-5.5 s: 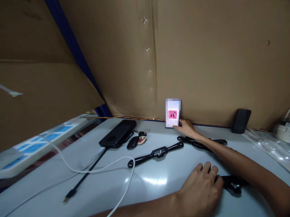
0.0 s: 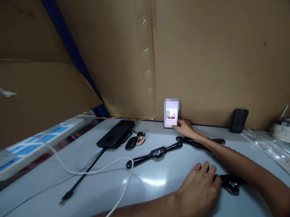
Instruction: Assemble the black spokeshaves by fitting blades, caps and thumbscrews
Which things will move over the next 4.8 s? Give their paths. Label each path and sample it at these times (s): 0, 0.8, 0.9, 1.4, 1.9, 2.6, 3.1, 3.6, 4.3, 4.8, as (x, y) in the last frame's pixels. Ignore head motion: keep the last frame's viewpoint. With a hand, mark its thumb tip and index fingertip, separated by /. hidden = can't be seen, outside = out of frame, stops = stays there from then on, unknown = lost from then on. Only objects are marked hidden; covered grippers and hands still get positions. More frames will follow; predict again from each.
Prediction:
assembled black spokeshave: (230, 182) (230, 182) (230, 182) (230, 182) (230, 182) (230, 182) (229, 180) (226, 181) (223, 180) (227, 180)
left hand: (218, 191)/(214, 184) (219, 191)/(215, 183) (218, 190)/(214, 183) (214, 190)/(212, 183) (206, 184)/(214, 181) (207, 183)/(212, 177) (215, 184)/(215, 178) (211, 180)/(216, 182) (207, 184)/(216, 183) (206, 183)/(216, 177)
right hand: (172, 126)/(174, 123) (195, 114)/(195, 125) (209, 124)/(209, 132) (190, 127)/(176, 122) (213, 132)/(208, 131) (221, 156)/(213, 146) (225, 154)/(225, 150) (226, 189)/(228, 191) (232, 186)/(226, 193) (226, 164)/(221, 165)

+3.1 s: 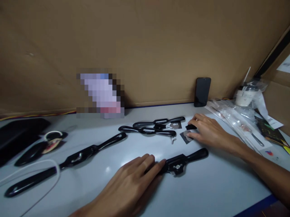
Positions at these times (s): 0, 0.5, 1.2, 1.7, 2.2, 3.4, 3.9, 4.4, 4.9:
assembled black spokeshave: (176, 165) (172, 166) (169, 166) (170, 167) (156, 169) (113, 178) (106, 181) (92, 163) (99, 159)
black spokeshave body: (148, 131) (148, 131) (148, 131) (148, 131) (148, 131) (152, 130) (166, 133) stops
left hand: (160, 173)/(166, 163) (156, 170)/(166, 167) (154, 173)/(166, 168) (152, 174)/(166, 163) (168, 184)/(166, 179) (153, 170)/(154, 173) (152, 169)/(157, 161) (146, 145)/(146, 141) (154, 159)/(163, 136)
right hand: (187, 132)/(188, 127) (176, 172)/(177, 173) (184, 166)/(176, 175) (177, 146)/(174, 147) (180, 132)/(174, 128) (177, 137)/(170, 135) (186, 125)/(185, 130) (176, 144)/(171, 145) (184, 139)/(181, 137)

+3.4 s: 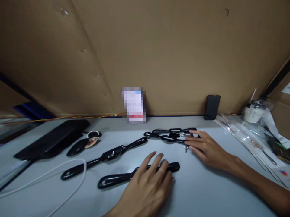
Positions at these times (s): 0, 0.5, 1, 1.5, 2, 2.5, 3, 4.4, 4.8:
assembled black spokeshave: (141, 174) (135, 177) (125, 160) (129, 157) stops
black spokeshave body: (168, 138) (180, 142) (179, 140) (181, 141) (174, 146) (192, 174) (189, 173) (188, 176) (187, 175)
slotted steel blade: (198, 147) (198, 147) hidden hidden hidden (198, 147) (204, 149) (196, 145) (195, 145)
left hand: (169, 175)/(168, 178) (167, 175)/(171, 167) (162, 151)/(161, 148) (169, 165)/(179, 144) (165, 158)/(170, 155) (168, 178)/(185, 168) (165, 175)/(181, 178) (168, 177)/(184, 173) (170, 178)/(183, 174)
right hand: (190, 147)/(183, 144) (197, 136)/(196, 140) (189, 153)/(184, 154) (196, 149)/(192, 147) (196, 146)/(197, 148) (204, 144)/(203, 148) (204, 152)/(202, 147) (194, 149)/(190, 148) (194, 148)/(196, 143)

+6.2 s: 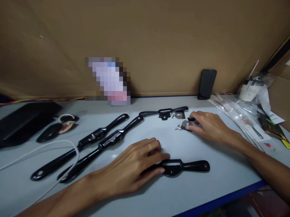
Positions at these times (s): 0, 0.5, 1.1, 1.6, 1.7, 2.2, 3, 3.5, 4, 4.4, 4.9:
black spokeshave body: (172, 167) (174, 171) (173, 166) (173, 162) (173, 162) (173, 162) (171, 157) (174, 154) stops
slotted steel blade: (187, 125) (188, 125) (190, 133) (174, 142) (177, 141) (179, 137) (171, 157) (176, 158) stops
left hand: (163, 165)/(170, 160) (163, 164)/(167, 163) (162, 162)/(165, 165) (162, 158)/(160, 166) (162, 158)/(160, 166) (165, 160)/(161, 165) (160, 157)/(162, 159) (149, 162)/(171, 160) (148, 164)/(172, 162) stops
right hand: (187, 125)/(191, 123) (192, 128)/(191, 125) (192, 134)/(191, 130) (178, 140)/(170, 134) (180, 138)/(172, 137) (181, 132)/(178, 130) (175, 170)/(167, 153) (177, 168)/(170, 153) (187, 125)/(183, 123) (193, 117)/(187, 116) (195, 123)/(193, 120)

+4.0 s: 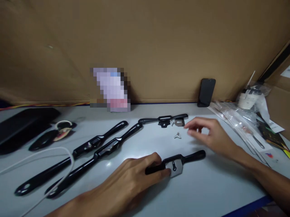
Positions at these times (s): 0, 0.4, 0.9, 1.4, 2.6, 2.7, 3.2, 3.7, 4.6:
black blade cap: (191, 126) (191, 125) (191, 128) (186, 140) (178, 152) (178, 152) (173, 161) (176, 167) (176, 168)
silver thumbscrew: (178, 136) (178, 136) (178, 136) (178, 136) (178, 136) (178, 136) (178, 136) (178, 136) (181, 154)
left hand: (144, 176)/(170, 175) (143, 176)/(170, 175) (144, 175)/(170, 174) (153, 168)/(162, 170) (154, 167)/(160, 171) (154, 166)/(160, 171) (153, 167)/(159, 172) (154, 167)/(159, 171) (154, 167)/(167, 167)
right hand: (186, 133)/(183, 132) (192, 125)/(186, 124) (194, 130)/(193, 128) (185, 140)/(183, 144) (181, 150)/(169, 145) (180, 151)/(170, 146) (177, 157)/(179, 156) (183, 136)/(182, 135) (183, 152)/(176, 154)

